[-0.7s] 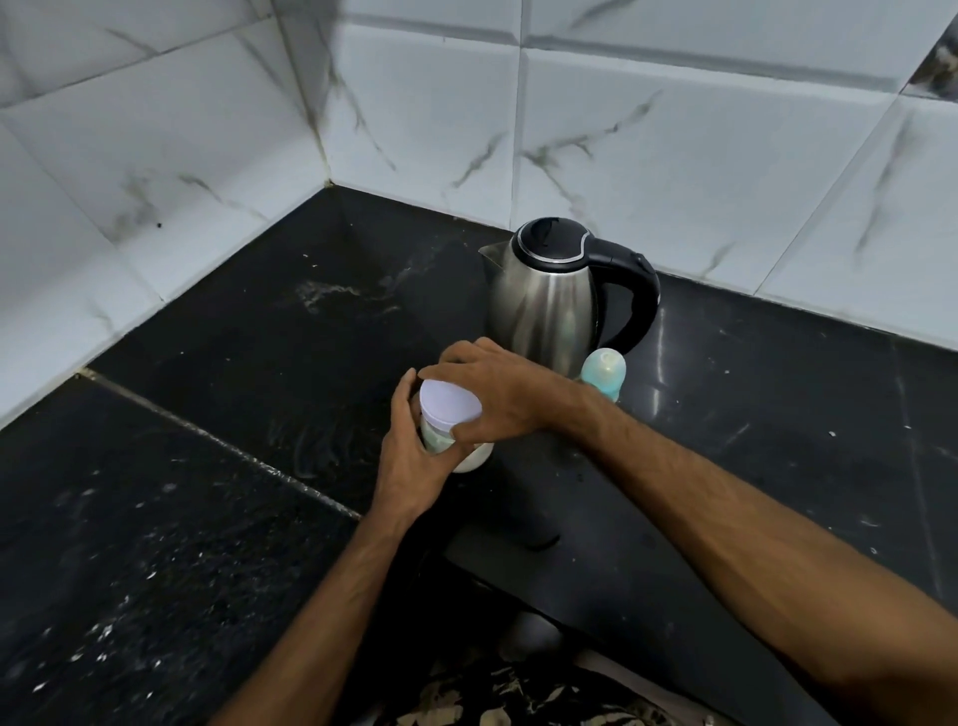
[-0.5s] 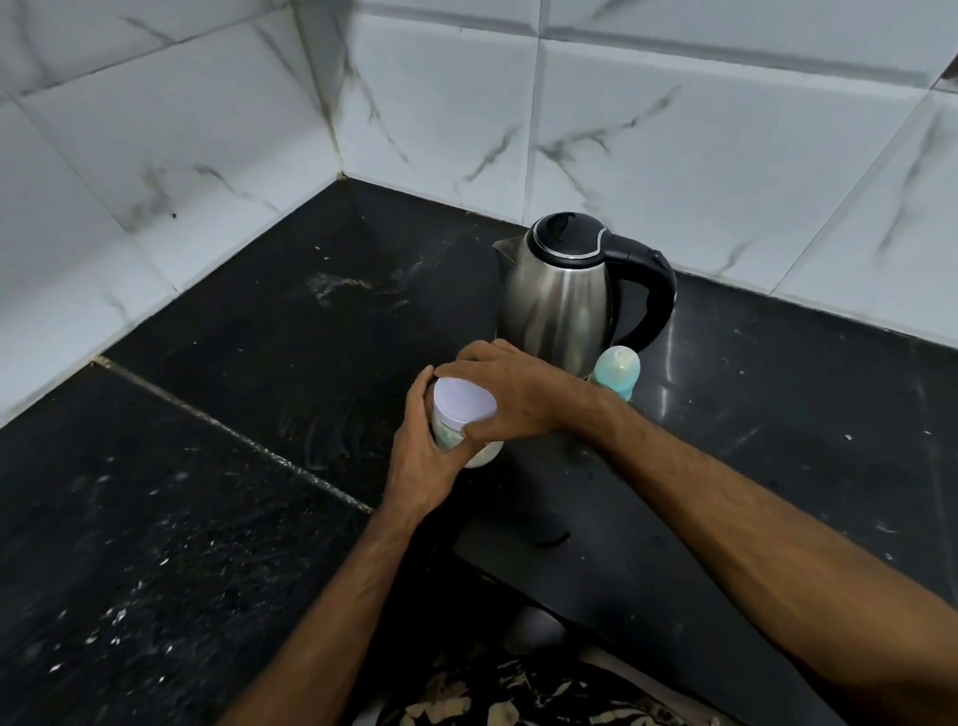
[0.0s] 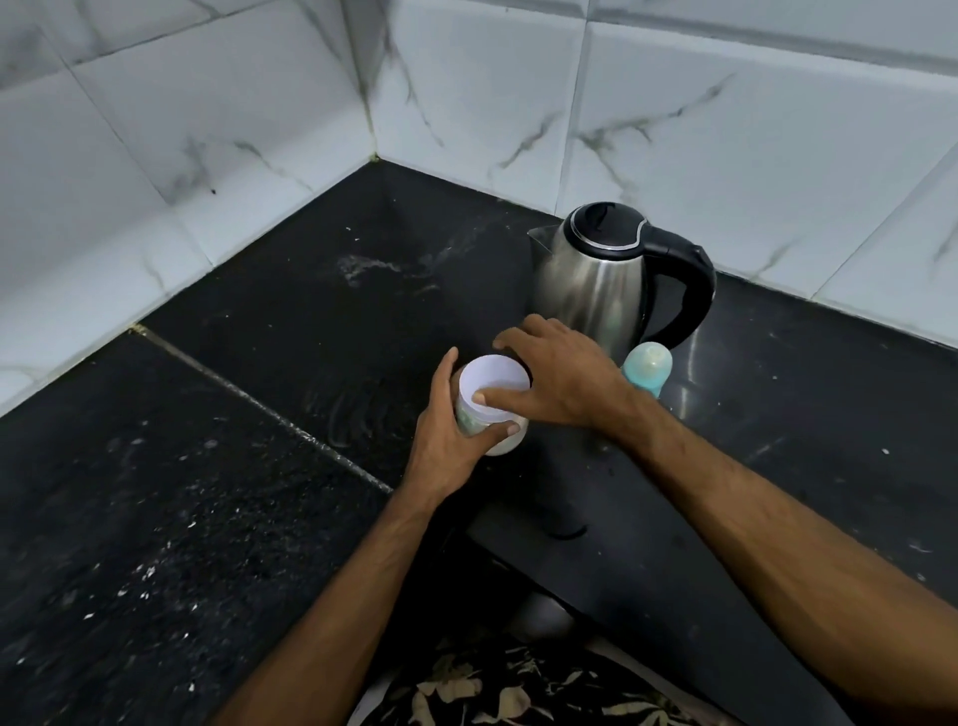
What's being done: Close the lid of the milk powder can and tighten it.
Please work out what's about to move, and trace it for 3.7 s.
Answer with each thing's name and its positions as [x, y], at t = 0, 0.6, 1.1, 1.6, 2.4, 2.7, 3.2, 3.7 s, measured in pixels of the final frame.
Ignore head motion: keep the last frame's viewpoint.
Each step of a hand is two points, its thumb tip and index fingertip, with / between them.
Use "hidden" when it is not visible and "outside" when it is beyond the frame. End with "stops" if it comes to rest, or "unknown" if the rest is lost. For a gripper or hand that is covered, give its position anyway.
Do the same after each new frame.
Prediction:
right hand: [481, 396]/[491, 336] [492, 419]/[476, 342] [478, 418]/[485, 338] [479, 422]/[476, 338] [482, 426]/[476, 334] [467, 417]/[490, 334] [479, 428]/[476, 340] [474, 421]/[487, 339]

